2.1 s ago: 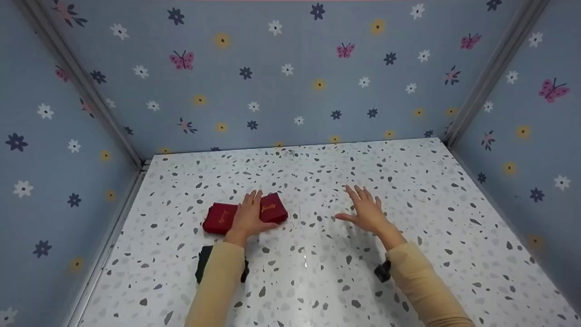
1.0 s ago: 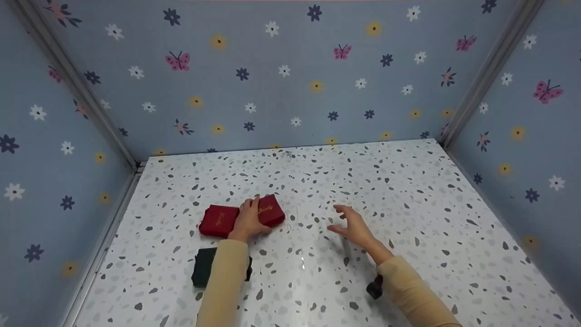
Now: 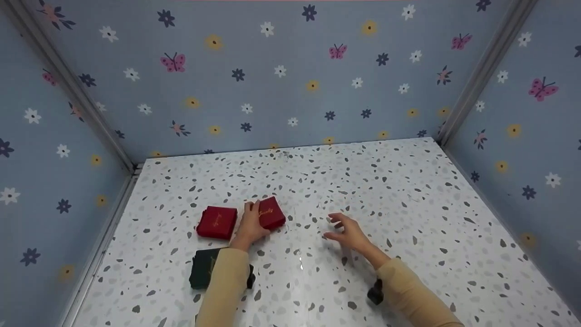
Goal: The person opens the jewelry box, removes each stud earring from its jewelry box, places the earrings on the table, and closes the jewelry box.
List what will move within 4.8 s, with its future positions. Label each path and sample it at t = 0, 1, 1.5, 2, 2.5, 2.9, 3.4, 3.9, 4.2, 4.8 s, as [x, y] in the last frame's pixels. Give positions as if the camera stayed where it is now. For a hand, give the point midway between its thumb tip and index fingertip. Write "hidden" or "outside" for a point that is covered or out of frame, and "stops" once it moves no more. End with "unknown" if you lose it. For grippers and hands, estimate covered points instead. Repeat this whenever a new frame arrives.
red jewelry box lid with gold lettering: [268, 212] [288, 232] [299, 247] [308, 254] [311, 256] stops
red jewelry box base with black lining: [272, 222] [291, 244] [302, 259] [309, 268] [312, 270] [313, 271] [313, 271] [314, 271] stops
left hand: [259, 210] [279, 231] [289, 244] [297, 252] [300, 255] [300, 255] [300, 255] [305, 256] [309, 254] [311, 254]
right hand: [320, 221] [319, 236] [316, 244] [316, 250] stops

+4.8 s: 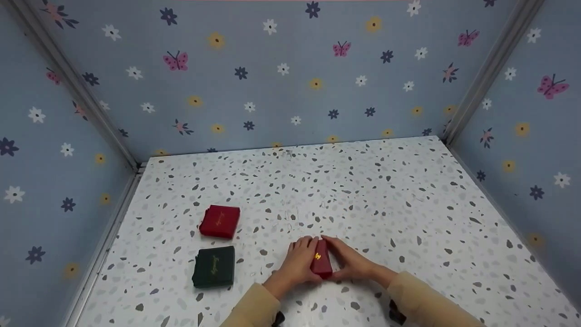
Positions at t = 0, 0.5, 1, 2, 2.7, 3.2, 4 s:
red jewelry box lid with gold lettering: [318, 256] [318, 256] [317, 255] [303, 252] [289, 254] [280, 257] [278, 262]
red jewelry box base with black lining: [320, 271] [321, 271] [321, 271] [317, 261] [313, 260] stops
left hand: [314, 253] [314, 255] [314, 253] [298, 248] [286, 251] [276, 253] [274, 259]

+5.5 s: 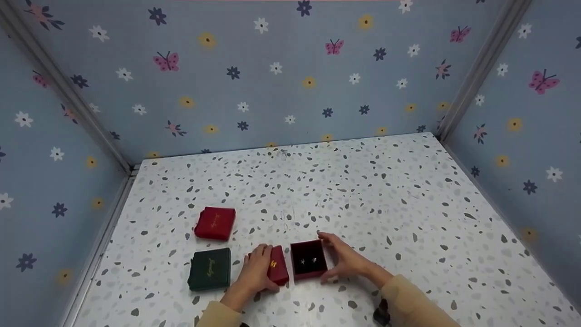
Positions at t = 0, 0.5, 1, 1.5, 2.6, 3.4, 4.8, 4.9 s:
left hand: [270, 262] [273, 256] [285, 249] [294, 251] [296, 256] stops

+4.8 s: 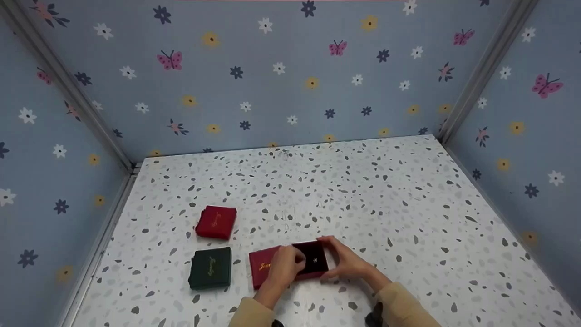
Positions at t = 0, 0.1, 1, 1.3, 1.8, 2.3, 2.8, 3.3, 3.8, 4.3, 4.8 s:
small stud earring: [304, 262] [304, 261] [299, 242] [294, 234] [286, 225] [280, 216] [276, 216] [276, 217] [276, 218] [276, 218] hidden
left hand: [298, 256] [298, 255] [292, 236] [287, 230] [279, 220] [272, 211] [270, 207] stops

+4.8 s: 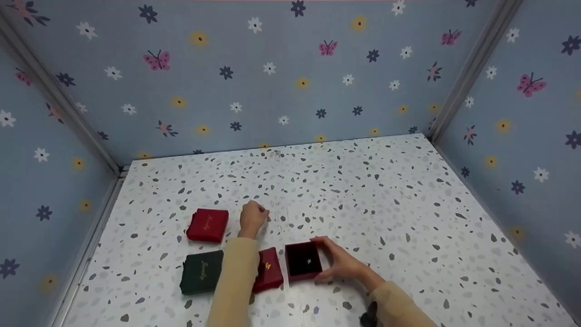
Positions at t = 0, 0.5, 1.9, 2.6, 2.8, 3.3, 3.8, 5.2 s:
left hand: [260, 208] [260, 210] [294, 238] [302, 253] stops

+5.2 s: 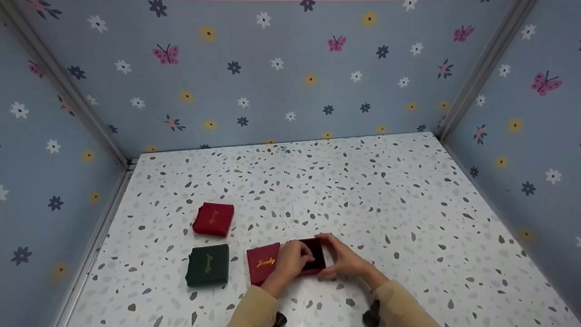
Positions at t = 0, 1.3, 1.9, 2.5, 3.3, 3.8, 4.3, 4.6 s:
small stud earring: [313, 259] [303, 245] [291, 231] [277, 225] [271, 224] [272, 225] hidden hidden
left hand: [306, 252] [294, 239] [283, 224] [270, 218] [262, 218] [264, 217] stops

